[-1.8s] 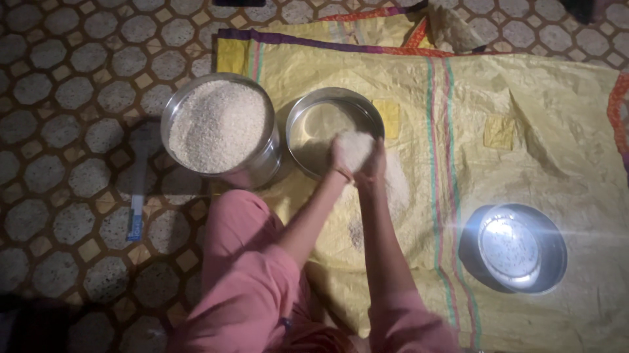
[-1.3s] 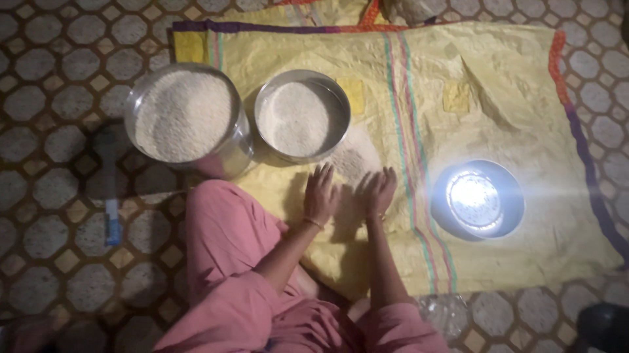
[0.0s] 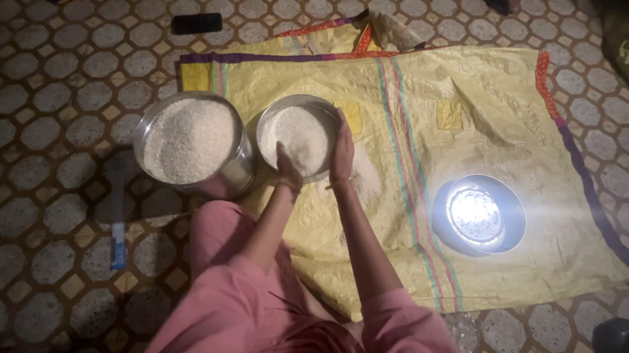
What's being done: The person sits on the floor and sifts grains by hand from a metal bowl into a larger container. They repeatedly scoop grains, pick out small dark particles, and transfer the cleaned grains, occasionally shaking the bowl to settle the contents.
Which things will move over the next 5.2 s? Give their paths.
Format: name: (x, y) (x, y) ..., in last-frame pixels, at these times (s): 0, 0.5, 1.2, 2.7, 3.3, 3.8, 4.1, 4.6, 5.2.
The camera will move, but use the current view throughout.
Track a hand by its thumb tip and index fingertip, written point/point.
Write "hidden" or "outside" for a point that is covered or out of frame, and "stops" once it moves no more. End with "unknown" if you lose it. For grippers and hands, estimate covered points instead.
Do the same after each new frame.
round metal sieve: (300, 138) (309, 138) (339, 177) (370, 195) (392, 205) (386, 202) (359, 178) (348, 192) (365, 201)
left hand: (281, 140)/(299, 138) (283, 155)/(284, 146) (291, 164)/(280, 146) (327, 178)/(325, 171) (345, 187)/(341, 176) (333, 178)/(332, 175) (315, 174)/(313, 167) (300, 164)/(308, 174) (325, 181)/(324, 167)
right hand: (345, 127)/(338, 113) (332, 170)/(341, 178) (391, 189)/(389, 196) (442, 216)/(419, 208) (454, 217)/(428, 212) (441, 220)/(428, 215) (369, 220)/(392, 212) (406, 214)/(393, 206) (405, 220)/(406, 215)

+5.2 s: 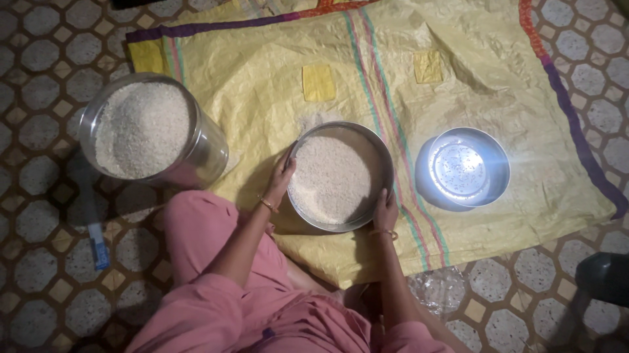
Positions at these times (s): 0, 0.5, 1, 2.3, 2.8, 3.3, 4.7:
left hand: (296, 160)/(295, 145) (293, 158)/(293, 145) (293, 158)/(292, 146) (325, 175)/(323, 176) (315, 186)/(311, 185) (318, 188)/(313, 188) (292, 157)/(284, 150)

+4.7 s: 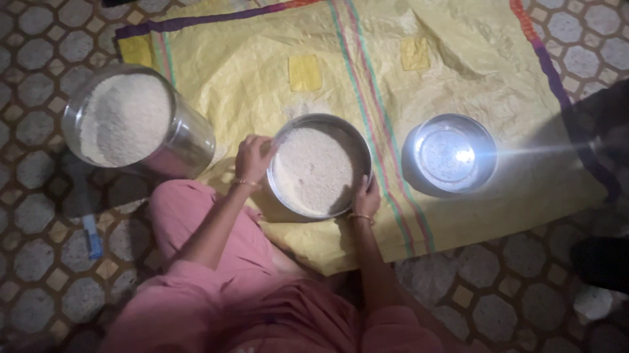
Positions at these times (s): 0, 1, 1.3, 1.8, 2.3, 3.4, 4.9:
round metal sieve: (319, 166) (317, 177) stops
left hand: (278, 147)/(270, 141) (280, 153)/(284, 138) stops
right hand: (365, 178)/(371, 173) (291, 210)/(293, 207) (344, 165)/(342, 157) (331, 176)/(332, 177) (301, 182)/(304, 179) (331, 180)/(329, 173) (296, 167)/(299, 165)

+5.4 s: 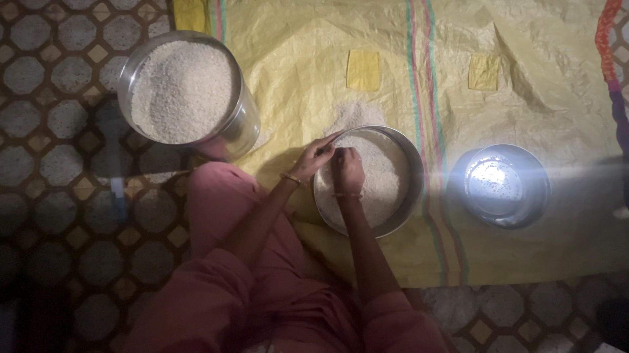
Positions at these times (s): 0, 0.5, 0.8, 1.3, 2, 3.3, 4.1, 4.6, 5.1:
right hand: (335, 154)/(338, 153) (353, 176)/(355, 175) (327, 185)/(327, 183) (343, 184)/(343, 181) (463, 170)/(466, 168) (352, 164)/(353, 161) (449, 181)/(454, 176) (433, 174)/(442, 164) (402, 163)/(408, 151)

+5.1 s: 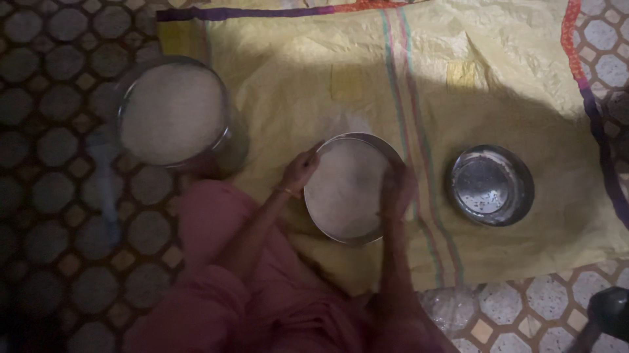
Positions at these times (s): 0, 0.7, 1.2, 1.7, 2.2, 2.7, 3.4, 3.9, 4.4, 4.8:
round metal sieve: (356, 187) (336, 167) (349, 176) (355, 187) (349, 190) stops
left hand: (318, 158)/(320, 144) (295, 143)/(295, 141) (295, 145)/(302, 150) (316, 156)/(317, 150) (317, 155)/(322, 143) stops
right hand: (389, 171)/(394, 159) (385, 193)/(393, 178) (403, 191)/(401, 185) (401, 198)/(404, 190) (385, 192)/(388, 188) (325, 174)/(329, 159) (360, 188)/(359, 186) (341, 178)/(341, 174) (345, 180)/(347, 177) (349, 177)/(346, 172)

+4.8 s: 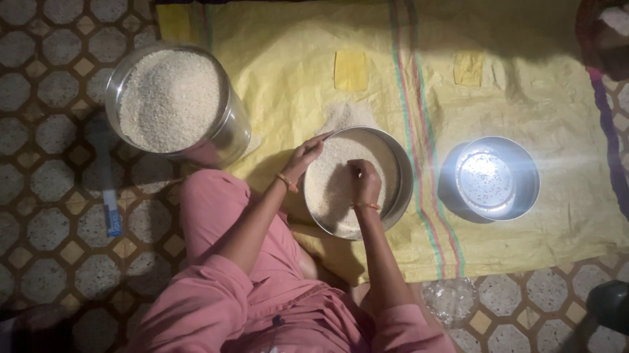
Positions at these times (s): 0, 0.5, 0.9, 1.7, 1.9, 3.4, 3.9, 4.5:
round metal sieve: (358, 182) (359, 184) (359, 185) (358, 182) (357, 181) (357, 165) (351, 158) (373, 175)
left hand: (323, 144)/(331, 135) (315, 137)/(330, 137) (316, 137)/(333, 138) (312, 131)/(332, 133) (308, 132)/(333, 134) (318, 141)/(317, 122) (309, 137)/(307, 133) (328, 162)/(324, 146)
right hand: (354, 168)/(351, 163) (332, 145)/(332, 142) (352, 165)/(348, 160) (426, 170)/(425, 161) (348, 184)/(344, 175) (401, 179)/(414, 168) (398, 187)/(406, 175) (421, 189)/(425, 181)

